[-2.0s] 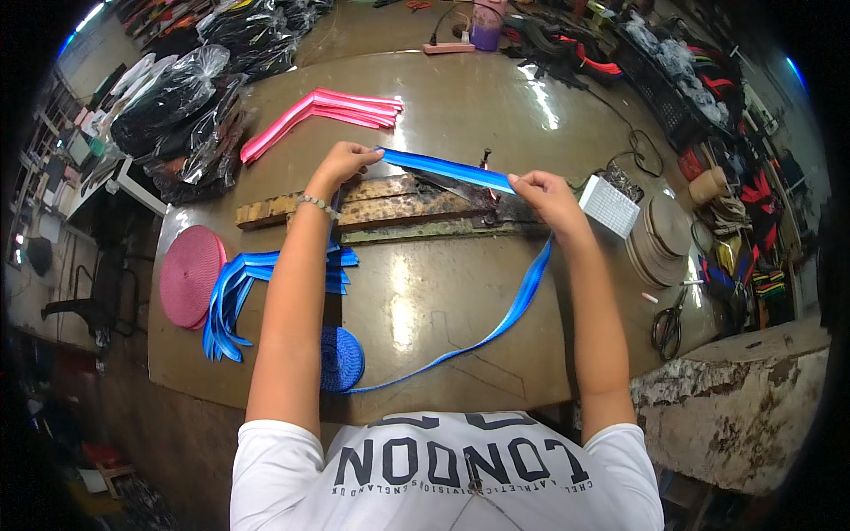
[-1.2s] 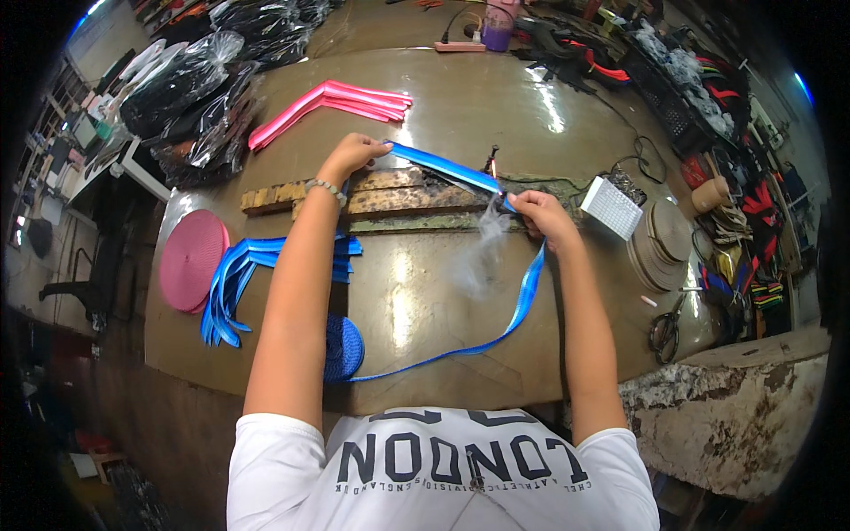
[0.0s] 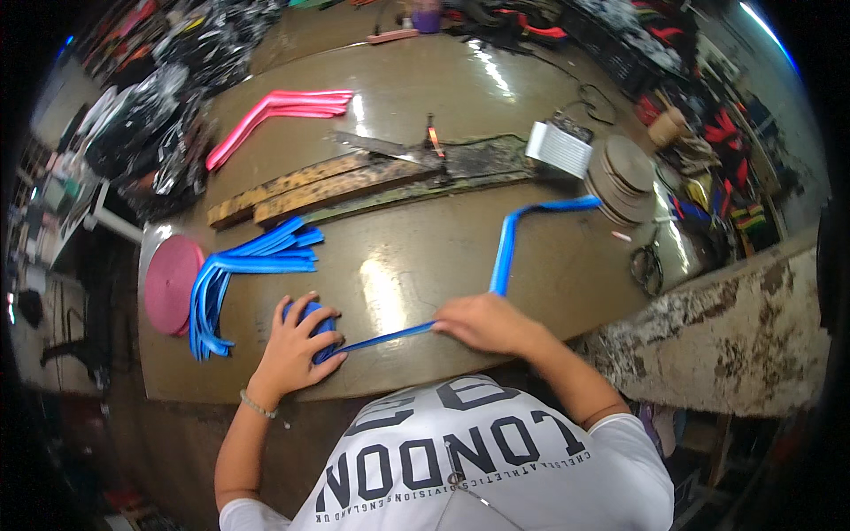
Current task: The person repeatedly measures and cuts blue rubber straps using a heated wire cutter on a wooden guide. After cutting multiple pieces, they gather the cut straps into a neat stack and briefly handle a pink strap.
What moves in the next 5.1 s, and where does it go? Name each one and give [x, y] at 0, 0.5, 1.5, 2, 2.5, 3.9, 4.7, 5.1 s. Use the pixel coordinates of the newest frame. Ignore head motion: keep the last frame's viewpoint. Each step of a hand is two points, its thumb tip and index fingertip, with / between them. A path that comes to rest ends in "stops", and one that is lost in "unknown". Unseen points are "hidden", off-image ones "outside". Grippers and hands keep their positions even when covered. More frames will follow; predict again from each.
roll of blue strap: [309, 331] [307, 323] [292, 322] [308, 333] [315, 335] [326, 334] [312, 330] [293, 328]
cut blue strap piece: hidden hidden hidden hidden hidden [388, 146] [302, 153] [373, 247]
left hand: [342, 357]/[337, 342] [336, 347]/[331, 339] [402, 232]/[415, 232] [397, 175]/[390, 169] [344, 136]/[321, 141] [342, 138]/[318, 147] [264, 88]/[286, 93] [419, 233]/[412, 221]
right hand: [442, 333]/[443, 325] [600, 264]/[600, 242] [469, 281]/[463, 276] [460, 212]/[460, 217] [471, 140]/[476, 142] [458, 167]/[467, 176] [486, 150]/[479, 145] [447, 217]/[449, 211]

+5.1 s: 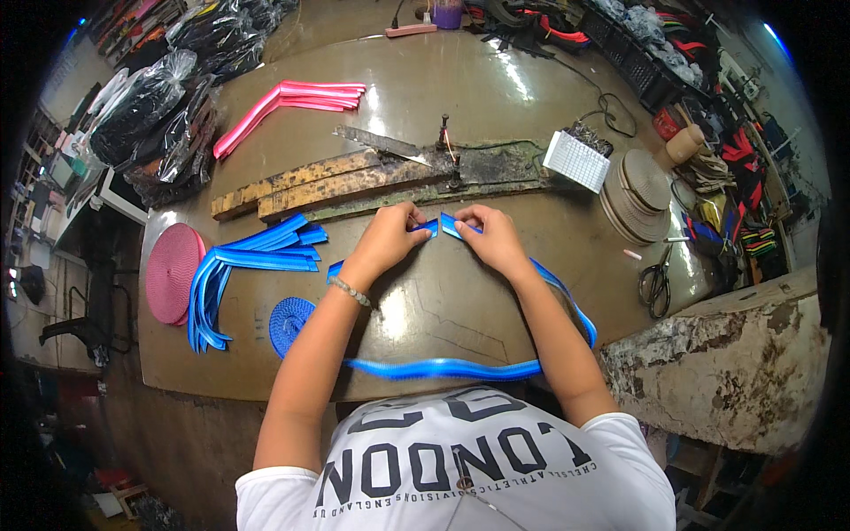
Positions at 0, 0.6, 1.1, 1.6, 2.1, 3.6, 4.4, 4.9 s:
roll of blue strap: [292, 327] [295, 329] [295, 328] [296, 324] [299, 329] [324, 329] [326, 323] [345, 329]
cut blue strap piece: [379, 248] [381, 254] [382, 254] [382, 250] [403, 161] [361, 136] [216, 237] [216, 237]
left hand: [427, 237]/[420, 224] [427, 238]/[419, 225] [428, 236]/[419, 226] [429, 229]/[422, 220] [409, 172]/[404, 179] [349, 133]/[343, 141] [259, 175]/[254, 157] [360, 136]/[344, 154]
right hand: [456, 223]/[459, 216] [452, 229]/[449, 220] [447, 241]/[446, 226] [444, 234]/[436, 212] [462, 199]/[463, 202] [472, 173]/[482, 184] [473, 223]/[482, 224] [362, 135]/[379, 133]

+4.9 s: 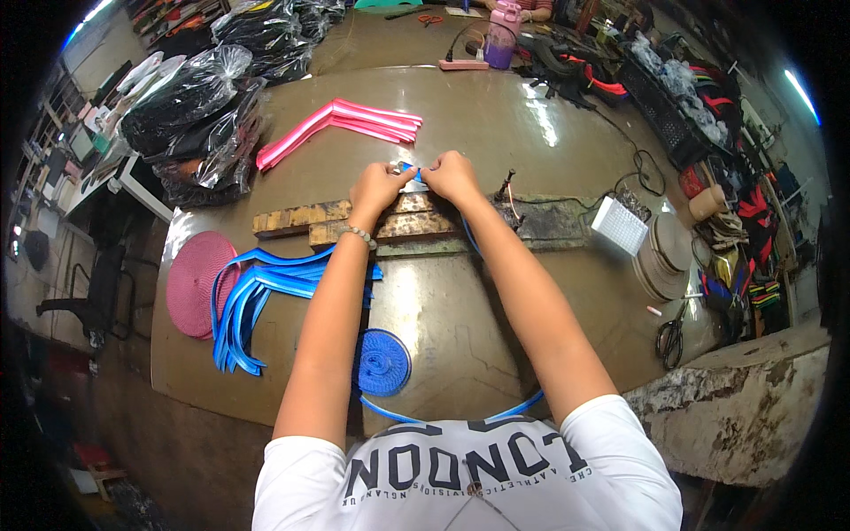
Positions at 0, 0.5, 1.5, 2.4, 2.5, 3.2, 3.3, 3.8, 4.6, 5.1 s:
cut blue strap piece: hidden [457, 187] [453, 191] [416, 292] [416, 293] [415, 293] [415, 293] [460, 277] [414, 162] [412, 171]
left hand: [413, 171]/[394, 187] [413, 170]/[391, 190] [407, 170]/[391, 189] [460, 279]/[457, 268] [460, 279]/[458, 268] [464, 279]/[460, 266] [464, 279]/[459, 267] [471, 269]/[467, 260] [402, 157]/[393, 157] [403, 169]/[392, 181]
right hand: [419, 172]/[434, 172] [528, 210]/[534, 222] [526, 219]/[528, 230] [488, 274]/[488, 262] [488, 274]/[488, 262] [482, 287]/[479, 276] [481, 289]/[480, 277] [501, 280]/[501, 268] [546, 201]/[545, 212] [537, 201]/[540, 214]

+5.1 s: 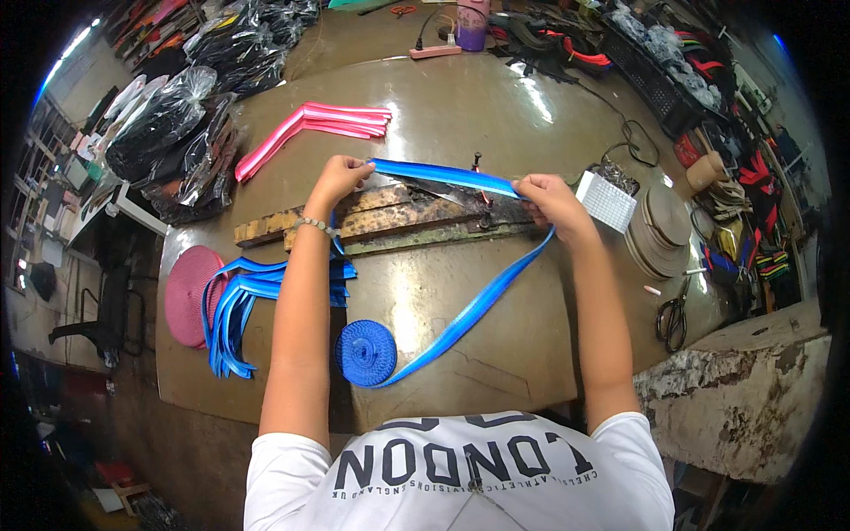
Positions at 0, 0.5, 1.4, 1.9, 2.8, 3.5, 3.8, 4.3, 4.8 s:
roll of blue strap: [365, 353] [363, 353] [365, 347] [380, 342] [384, 349] [342, 362] [351, 364] [359, 362] [360, 363]
cut blue strap piece: [381, 166] [379, 168] [375, 162] [232, 268] [240, 261] stops
left hand: [375, 165]/[367, 178] [372, 167]/[366, 178] [366, 156]/[356, 158] [227, 270]/[211, 266] [410, 372]/[410, 357] [437, 340]/[430, 321] [404, 203]/[403, 211] [381, 164]/[364, 181] [378, 165]/[365, 183]
right hand: [510, 183]/[516, 196] [501, 193]/[510, 206] [545, 217]/[545, 229] [625, 267]/[622, 274] [437, 375]/[442, 358] [504, 306]/[512, 302] [471, 250]/[475, 254] [496, 181]/[502, 193] [502, 195]/[513, 205]

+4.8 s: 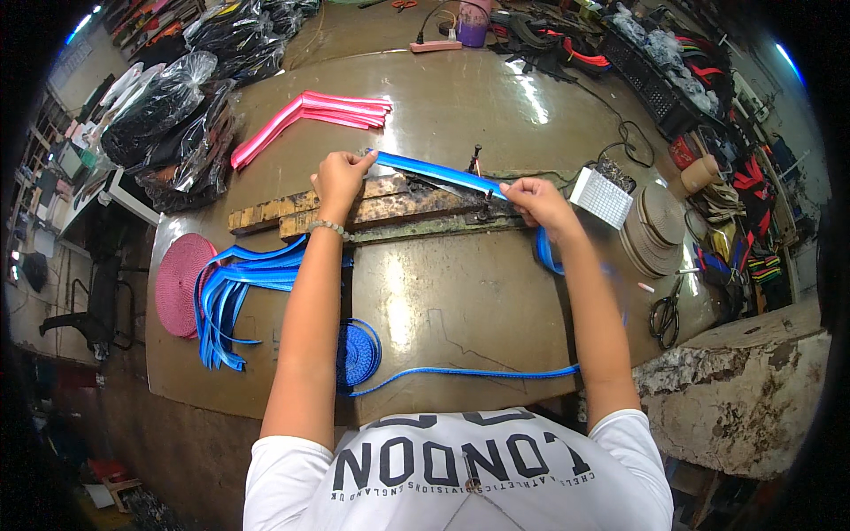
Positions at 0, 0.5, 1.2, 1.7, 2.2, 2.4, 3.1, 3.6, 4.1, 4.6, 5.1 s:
roll of blue strap: [353, 354] [352, 353] [346, 350] [341, 357] [336, 362] [335, 363] [335, 363] [335, 363] [337, 358] [353, 364] [343, 364]
cut blue strap piece: [428, 169] [428, 170] [329, 175] [405, 256] [397, 278] [397, 280] [400, 279] [398, 283] [403, 276] [432, 243] [376, 148]
left hand: [376, 155]/[363, 173] [376, 155]/[362, 174] [271, 115]/[292, 118] [451, 236]/[446, 225] [447, 260]/[439, 251] [447, 262]/[438, 252] [449, 261]/[442, 252] [449, 262]/[443, 251] [446, 263]/[445, 241] [448, 242]/[442, 241] [375, 149]/[366, 151]
right hand: [500, 188]/[511, 199] [494, 196]/[499, 208] [513, 181]/[512, 186] [495, 180]/[494, 186] [494, 177]/[493, 184] [508, 198]/[508, 199] [468, 259]/[470, 254] [461, 271]/[460, 249] [473, 263]/[471, 241] [476, 258]/[478, 259] [515, 196]/[518, 204]

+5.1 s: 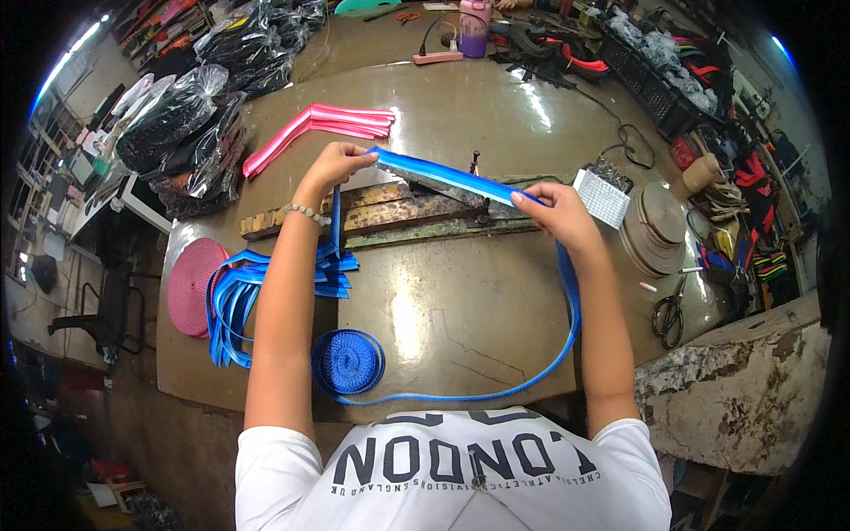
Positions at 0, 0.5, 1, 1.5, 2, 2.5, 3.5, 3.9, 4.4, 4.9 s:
roll of blue strap: [349, 362] [351, 364] [353, 363] [360, 356] [354, 360] [369, 366] [366, 360] [364, 359] [368, 358] [379, 365]
cut blue strap piece: [380, 157] [381, 166] [382, 166] [381, 160] [248, 261] [245, 253] [245, 253] [245, 253] hidden hidden
cut blue strap piece: hidden hidden hidden hidden hidden hidden [432, 177] [431, 178] [294, 196] [415, 278]
left hand: [379, 157]/[372, 160] [378, 166]/[369, 173] [379, 165]/[370, 171] [377, 154]/[367, 146] [272, 239]/[259, 228] [393, 170]/[374, 185] [389, 166]/[372, 186] [388, 167]/[372, 182] [291, 150]/[305, 154] [436, 273]/[431, 265]
right hand: [511, 198]/[517, 207] [504, 179]/[510, 190] [497, 201]/[505, 212] [522, 195]/[528, 203] [394, 152]/[399, 147] [399, 162]/[409, 159] [496, 197]/[504, 206] [505, 196]/[512, 206] [675, 266]/[677, 271] [460, 267]/[461, 258]

